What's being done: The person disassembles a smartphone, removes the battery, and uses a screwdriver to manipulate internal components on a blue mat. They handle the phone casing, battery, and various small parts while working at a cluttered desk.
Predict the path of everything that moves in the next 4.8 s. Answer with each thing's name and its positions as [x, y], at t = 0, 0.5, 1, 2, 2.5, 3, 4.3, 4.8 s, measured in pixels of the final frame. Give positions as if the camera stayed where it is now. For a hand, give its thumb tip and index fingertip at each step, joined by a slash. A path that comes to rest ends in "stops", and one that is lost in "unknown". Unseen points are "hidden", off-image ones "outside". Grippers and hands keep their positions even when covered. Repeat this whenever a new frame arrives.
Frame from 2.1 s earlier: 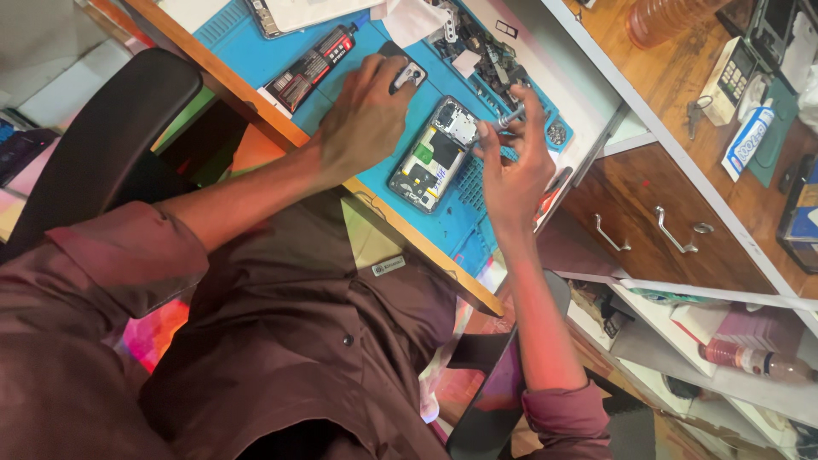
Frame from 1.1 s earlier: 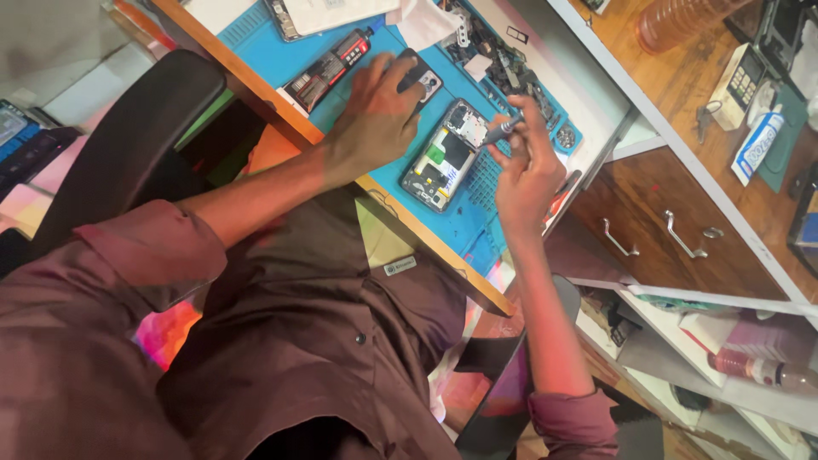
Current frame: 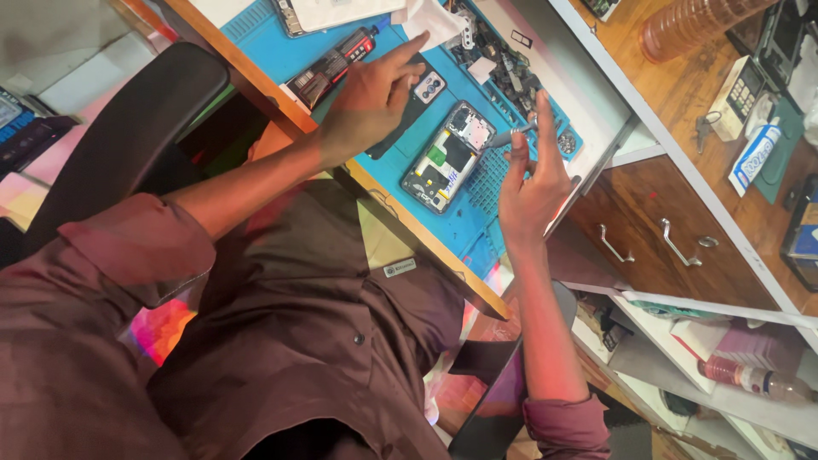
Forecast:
white phone back cover: [343, 9] [343, 9] [372, 15] [445, 28] [400, 26] stops
large opened smartphone body: [286, 17] [286, 17] [286, 17] [286, 17] [304, 18] [333, 19] [402, 15] [394, 37]
black phone battery: hidden hidden hidden hidden hidden hidden [518, 99] [509, 128]
left hand: [410, 78]/[424, 34] [525, 238]/[613, 241] unknown
right hand: [522, 131]/[543, 94] [519, 138]/[574, 111] [519, 134]/[554, 95] [513, 133]/[551, 97] [509, 134]/[551, 96] [506, 131]/[550, 94] [504, 155]/[509, 141] [538, 156]/[529, 149]

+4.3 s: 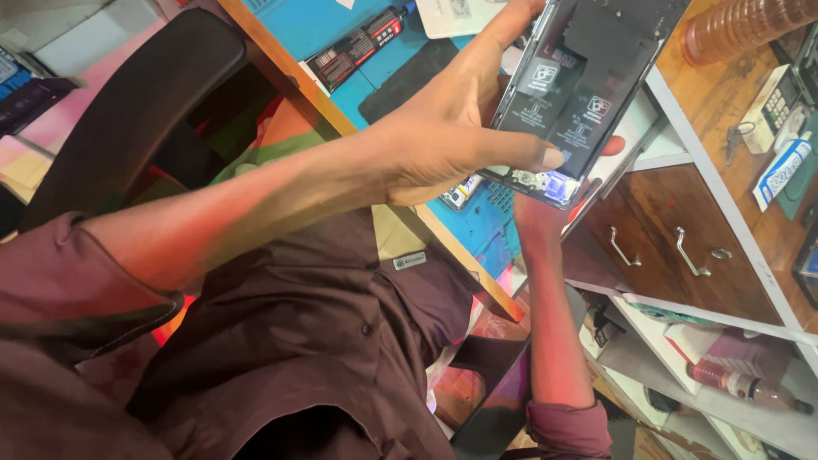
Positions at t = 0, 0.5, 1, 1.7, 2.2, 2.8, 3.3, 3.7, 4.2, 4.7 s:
large opened smartphone body: hidden hidden [457, 75] [451, 122] [435, 112] [422, 104] [421, 114] [419, 114] [425, 118] [425, 126]
black phone battery: [566, 107] [553, 138] [486, 129] [483, 167] [468, 150] [502, 132] [511, 135] [514, 132] [516, 138] [509, 146]
left hand: [548, 164]/outside [541, 92]/[573, 42] [456, 47]/[518, 42] [474, 125]/[501, 98] [450, 109]/[465, 79] [456, 105]/[449, 67] [464, 109]/[453, 76] [460, 109]/[454, 80] [467, 116]/[460, 84] [460, 121]/[463, 100]
right hand: [527, 155]/[534, 141] [563, 159]/[554, 150] [481, 172]/[531, 128] [480, 172]/[517, 134] [456, 179]/[488, 139] [498, 159]/[520, 137] [497, 153]/[503, 140] [498, 153]/[505, 141] [496, 153]/[509, 136] [491, 154]/[528, 117]

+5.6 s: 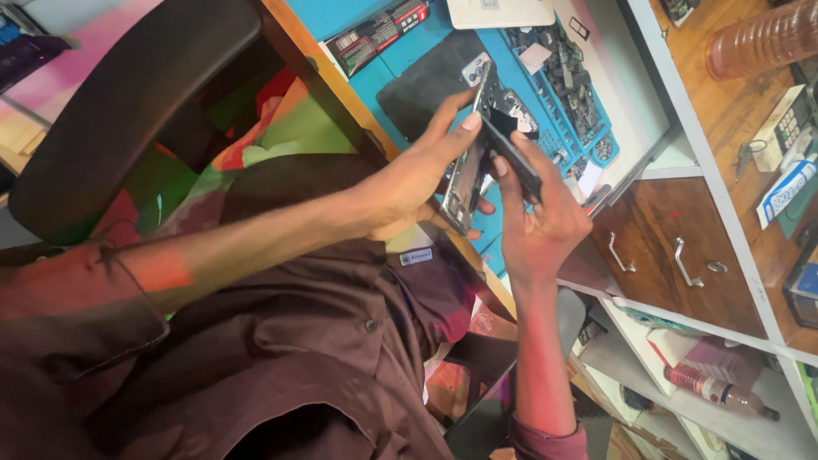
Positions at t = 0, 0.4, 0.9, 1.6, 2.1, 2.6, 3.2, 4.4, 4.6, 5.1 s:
large opened smartphone body: [470, 147] [465, 134] [465, 134] [467, 133] [464, 127] [469, 127] [480, 126] [472, 114] [482, 115] [489, 124]
black phone battery: [514, 158] [488, 151] [477, 154] [478, 153] [467, 147] [463, 151] [472, 155] [466, 140] [472, 141] [478, 150]
left hand: [473, 120]/[486, 101] [452, 111]/[475, 85] [444, 151]/[465, 93] [461, 143]/[466, 89] [450, 133]/[456, 77] [470, 171]/[458, 80] [471, 220]/[474, 82] [462, 137]/[467, 62] [465, 137]/[474, 62] [468, 151]/[481, 76]
right hand: [502, 162]/[522, 135] [493, 180]/[498, 140] [491, 186]/[485, 157] [480, 188]/[513, 127] [490, 177]/[508, 130] [493, 164]/[505, 146] [513, 160]/[503, 158] [475, 177]/[508, 127] [488, 164]/[505, 125] [513, 160]/[517, 129]

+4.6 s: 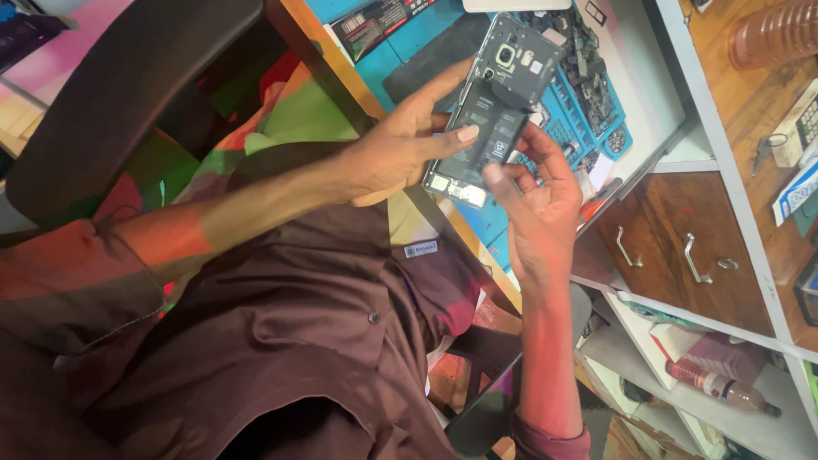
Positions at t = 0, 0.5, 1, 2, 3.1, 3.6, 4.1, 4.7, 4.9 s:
white phone back cover: [516, 4] [516, 4] [516, 4] [516, 4] [516, 4] [529, 11] [541, 18] [557, 115] [557, 116]
large opened smartphone body: [493, 111] [500, 121] [502, 126] [491, 123] [509, 140] [523, 133] [525, 131] [528, 135] [533, 134]
black phone battery: [482, 138] [487, 148] [489, 151] [482, 146] [499, 154] [508, 148] [511, 146] hidden hidden
left hand: [475, 133]/[487, 57] [479, 148]/[494, 71] [479, 151]/[493, 76] [477, 140]/[484, 74] unknown
right hand: [497, 162]/[515, 123] [523, 159]/[528, 127] [520, 162]/[517, 134] [505, 168]/[508, 121] [530, 160]/[523, 141] [542, 155]/[537, 151] [547, 151]/[540, 143] [543, 154]/[543, 136] [539, 153]/[546, 126]

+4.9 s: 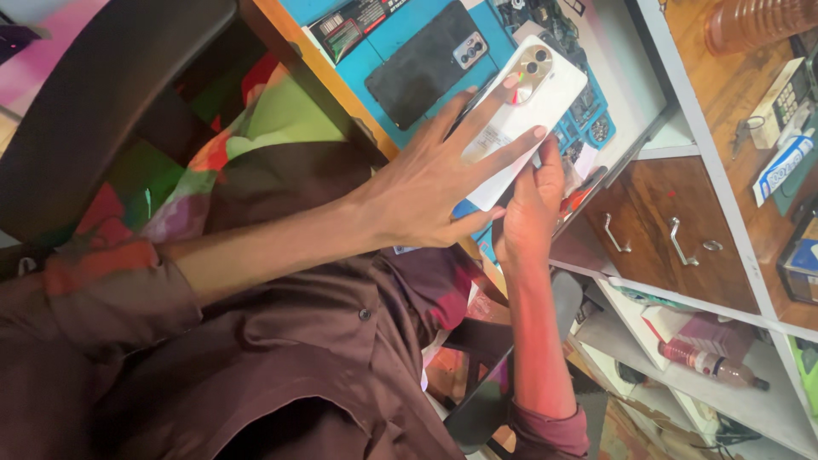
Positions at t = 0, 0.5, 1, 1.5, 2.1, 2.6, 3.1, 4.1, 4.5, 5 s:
white phone back cover: [521, 119] [519, 113] [515, 112] [514, 103] hidden hidden hidden hidden hidden hidden
left hand: [490, 211]/[535, 133] [472, 208]/[533, 153] [468, 208]/[533, 156] [482, 193]/[547, 136] [511, 95]/[558, 52] unknown
right hand: [523, 145]/[529, 116] [521, 153]/[536, 119] [521, 156]/[531, 122] [585, 160]/[537, 127] [532, 147]/[539, 119] [575, 306]/[451, 283] outside outside outside [531, 156]/[570, 153]

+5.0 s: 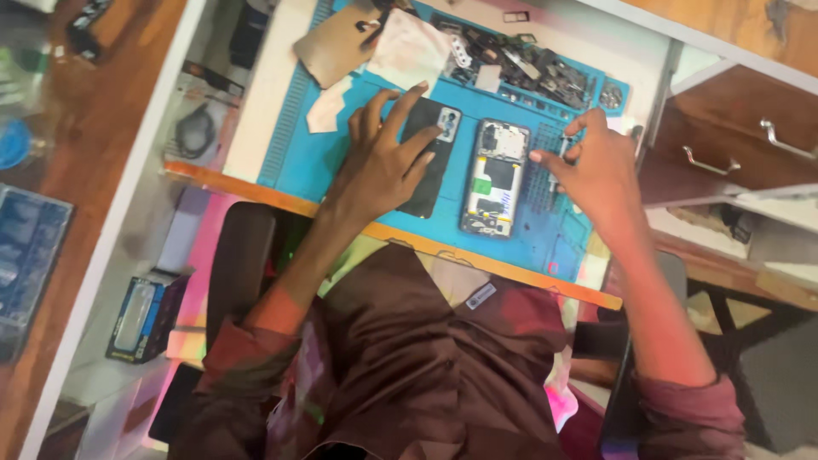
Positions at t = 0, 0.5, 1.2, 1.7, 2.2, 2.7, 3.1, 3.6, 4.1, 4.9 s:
silver precision screwdriver: [560, 158] [554, 119] [572, 119] [580, 111] [591, 120] [587, 122] [574, 131] [581, 122] [570, 121] [567, 132]
left hand: [429, 158]/[433, 132] [415, 134]/[428, 110] [470, 144]/[474, 122] [483, 159]/[474, 155] [462, 151]/[457, 145] [460, 155]/[454, 146] [464, 141]/[458, 138] [467, 138]/[460, 133] [468, 138]/[462, 133] [474, 146]/[469, 138]
right hand: [542, 152]/[573, 128] [559, 113]/[549, 91] [559, 120]/[585, 82] [569, 114]/[606, 74] [579, 118]/[618, 83] [572, 122]/[609, 83] [538, 131]/[558, 105] [545, 120]/[574, 94] [574, 120]/[568, 90] [575, 130]/[564, 96]

